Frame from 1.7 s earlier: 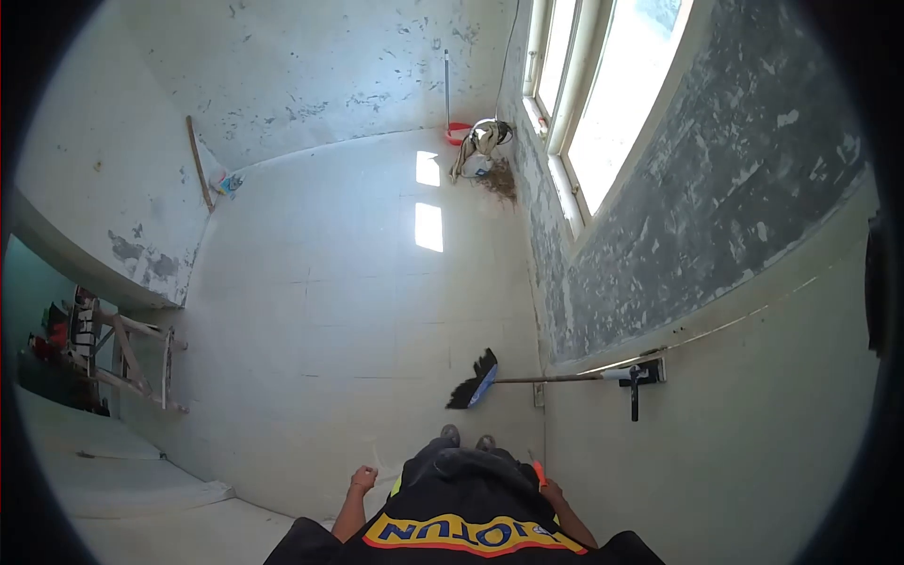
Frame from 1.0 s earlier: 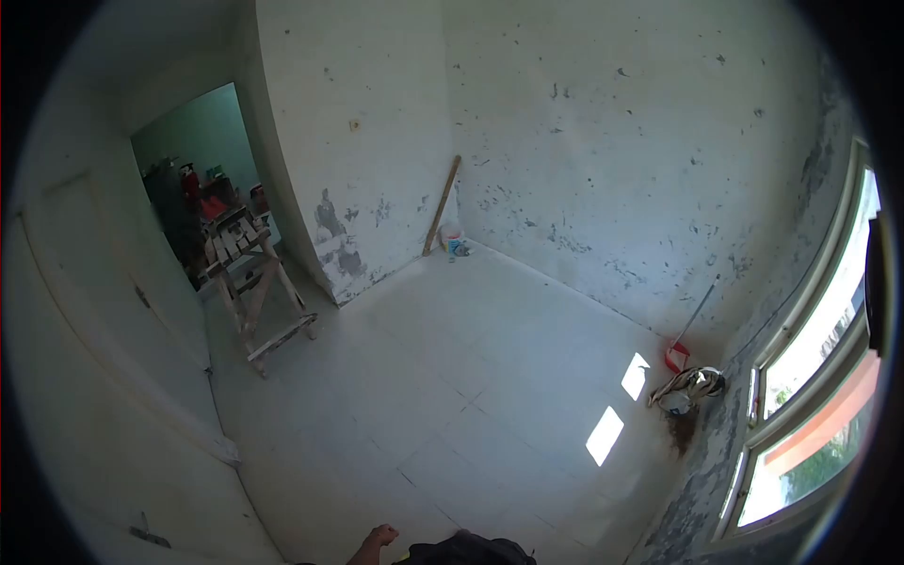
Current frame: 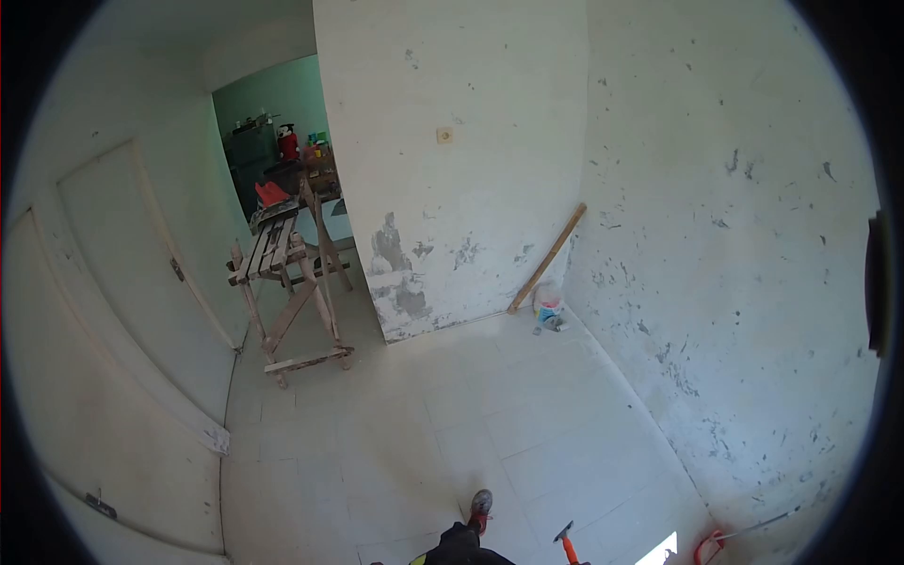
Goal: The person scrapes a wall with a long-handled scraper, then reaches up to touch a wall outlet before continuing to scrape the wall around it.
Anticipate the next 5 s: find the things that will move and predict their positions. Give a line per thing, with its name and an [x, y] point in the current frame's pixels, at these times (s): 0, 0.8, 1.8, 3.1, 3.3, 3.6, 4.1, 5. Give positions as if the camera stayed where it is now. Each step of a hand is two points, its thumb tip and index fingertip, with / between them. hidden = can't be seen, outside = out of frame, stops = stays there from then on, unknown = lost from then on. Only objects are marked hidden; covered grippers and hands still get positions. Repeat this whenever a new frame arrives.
orange and black long-handled scraper: [572, 555] hidden [542, 219] [535, 189] stops
left hand: [417, 549]/[410, 551] [498, 327]/[495, 331] [514, 224]/[517, 233] [512, 190]/[516, 194] stops
right hand: outside [576, 407]/[580, 414] [540, 218]/[539, 222] [538, 185]/[536, 191] [537, 187]/[534, 193] stops

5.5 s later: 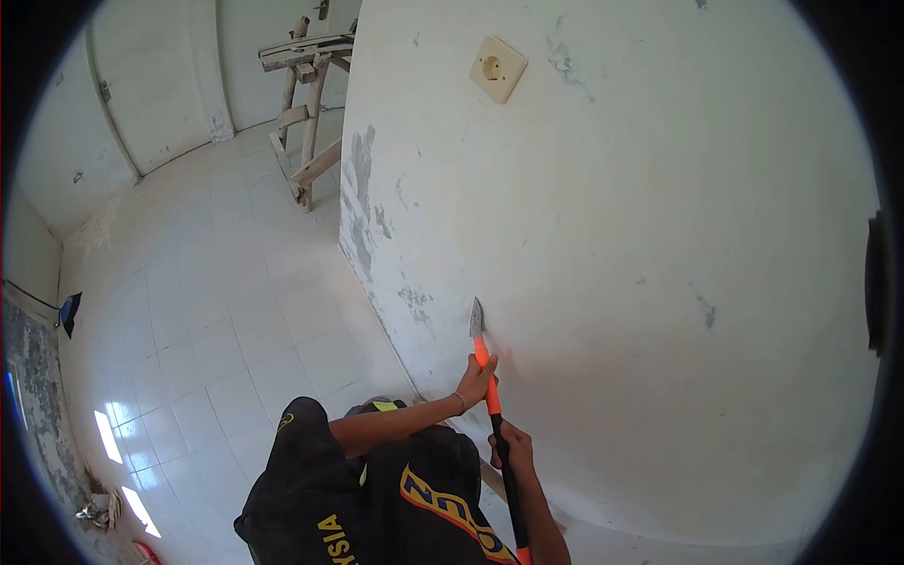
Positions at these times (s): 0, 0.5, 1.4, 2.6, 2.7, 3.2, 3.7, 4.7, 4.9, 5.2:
orange and black long-handled scraper: [499, 428] [508, 430] [491, 413] [473, 394] [484, 404] [474, 389] [466, 379] stops
left hand: [497, 355]/[488, 364] [506, 368]/[492, 376] [484, 340]/[472, 349] [463, 320]/[454, 331] [473, 333]/[462, 343] [480, 352]/[463, 354] [471, 340]/[453, 338] [470, 332]/[452, 334] [476, 340]/[456, 343] [470, 334]/[452, 339]
right hand: [506, 424]/[494, 430] [515, 426]/[502, 431] [500, 409]/[487, 411] [482, 423]/[483, 407] [491, 434]/[492, 417] [481, 418]/[482, 401] [474, 409]/[476, 391] [474, 398]/[474, 383] [477, 408]/[478, 390] [474, 400]/[475, 386]

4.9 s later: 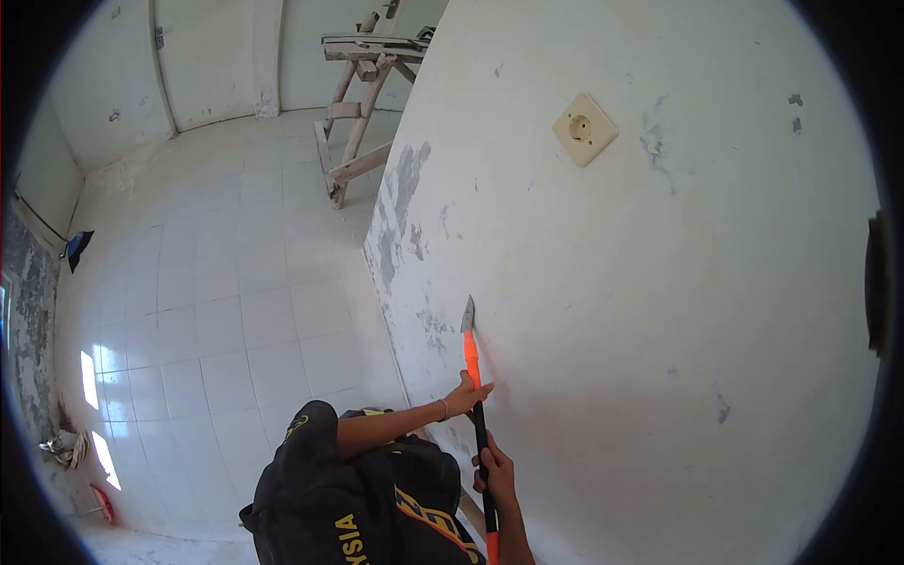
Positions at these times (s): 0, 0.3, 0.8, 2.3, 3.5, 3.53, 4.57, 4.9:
left hand: [494, 385]/[473, 383] [489, 378]/[469, 378] [497, 394]/[475, 394] [492, 398]/[472, 394] [483, 382]/[470, 389] [485, 386]/[471, 392] [481, 386]/[470, 391] [475, 381]/[464, 385]
right hand: [484, 451]/[487, 434] [482, 443]/[484, 428] [491, 457]/[489, 442] [491, 453]/[487, 442] [498, 468]/[502, 454] [500, 470]/[503, 456] [500, 466]/[500, 452] [496, 462]/[496, 447]

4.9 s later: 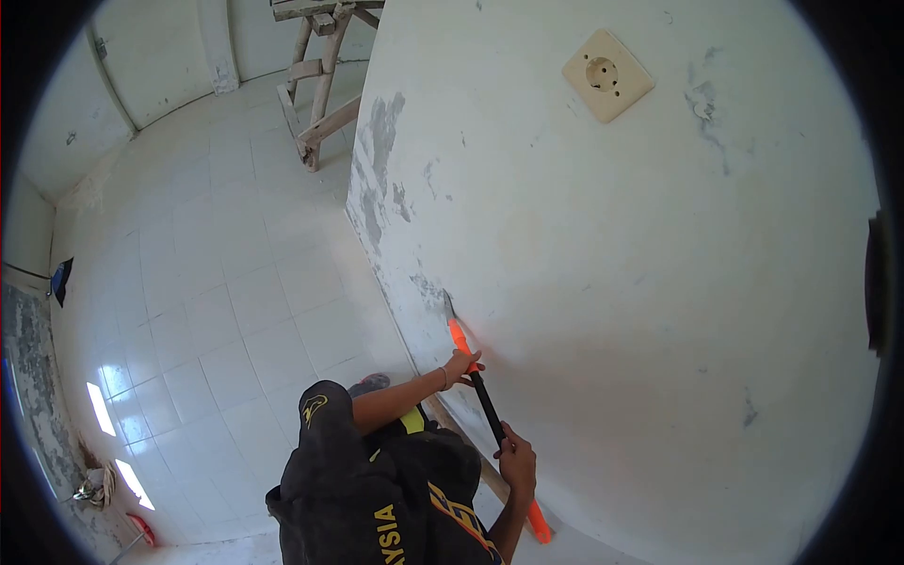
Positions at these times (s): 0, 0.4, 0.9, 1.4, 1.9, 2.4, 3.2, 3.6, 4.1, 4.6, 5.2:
orange and black long-handled scraper: [489, 407] [484, 404] [467, 395] [493, 408] [496, 412] [503, 405] [490, 403] [481, 403] [493, 408] [499, 406] [493, 390]
left hand: [481, 352]/[470, 356] [483, 353]/[475, 360] [465, 338]/[455, 344] [487, 354]/[480, 360] [493, 363]/[485, 370] [500, 354]/[485, 357] [493, 348]/[476, 351] [485, 349]/[469, 351] [498, 359]/[482, 363] [503, 355]/[487, 356] [492, 328]/[478, 328]
right hand: [512, 446]/[511, 429] [506, 441]/[506, 424] [483, 421]/[485, 407] [512, 456]/[517, 431] [516, 468]/[518, 446] [522, 469]/[524, 446] [509, 466]/[510, 442] [498, 463]/[501, 441] [508, 479]/[512, 455] [518, 476]/[522, 452] [519, 452]/[520, 431]

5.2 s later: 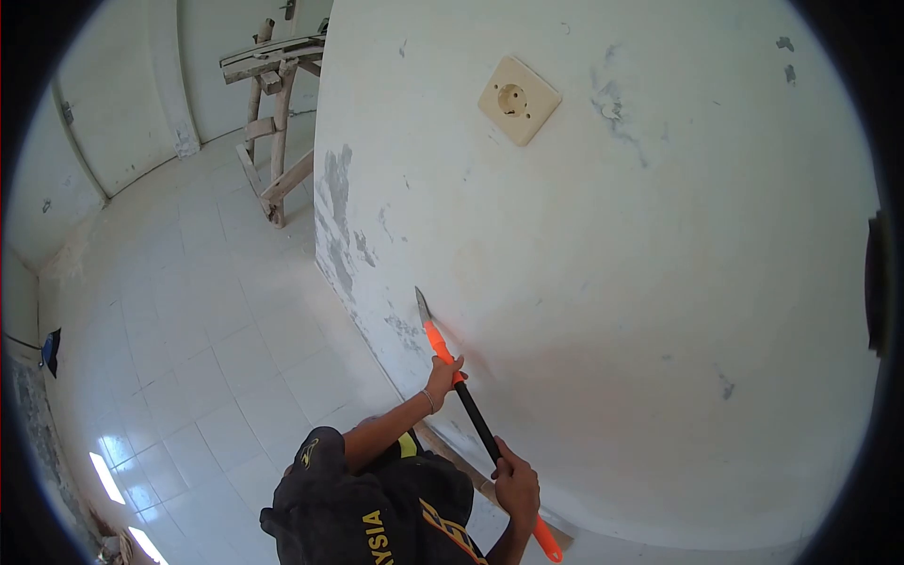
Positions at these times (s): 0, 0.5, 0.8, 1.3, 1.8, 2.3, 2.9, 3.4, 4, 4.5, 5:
orange and black long-handled scraper: [473, 412] [486, 408] [495, 409] [489, 397] [496, 397] [496, 382] [493, 379] [489, 375] [512, 399] [544, 408] [585, 417]
left hand: [464, 354]/[451, 357] [473, 354]/[464, 352] [476, 354]/[470, 355] [466, 345]/[464, 348] [470, 333]/[465, 337] [464, 318]/[458, 325] [460, 317]/[458, 326] [445, 319]/[451, 328] [456, 328]/[461, 337] unknown
right hand: [507, 467]/[505, 446] [523, 468]/[522, 442] [528, 466]/[526, 441] [523, 442]/[517, 416] [531, 444]/[527, 418] [531, 420]/[526, 397] [518, 406]/[514, 388] [510, 399]/[509, 381] [613, 504]/[614, 480] unknown

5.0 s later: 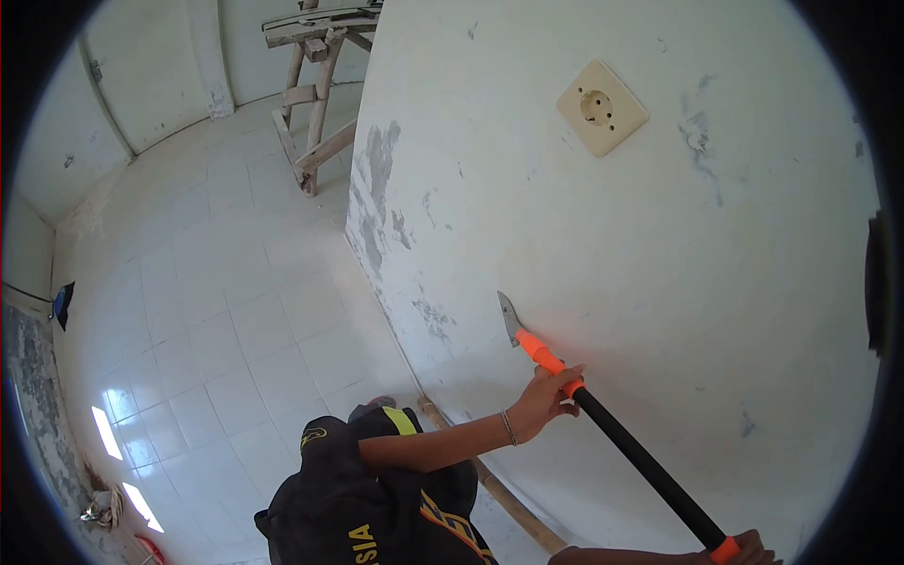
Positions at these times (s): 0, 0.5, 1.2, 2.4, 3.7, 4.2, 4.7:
orange and black long-handled scraper: [621, 441] [527, 380] [514, 379] [508, 380] [520, 384] [515, 385] [504, 361]
left hand: [578, 365]/[568, 372] [487, 321]/[489, 332] [479, 325]/[480, 332] [474, 318]/[476, 328] [477, 315]/[479, 325] [476, 314]/[476, 323] [470, 304]/[470, 312]

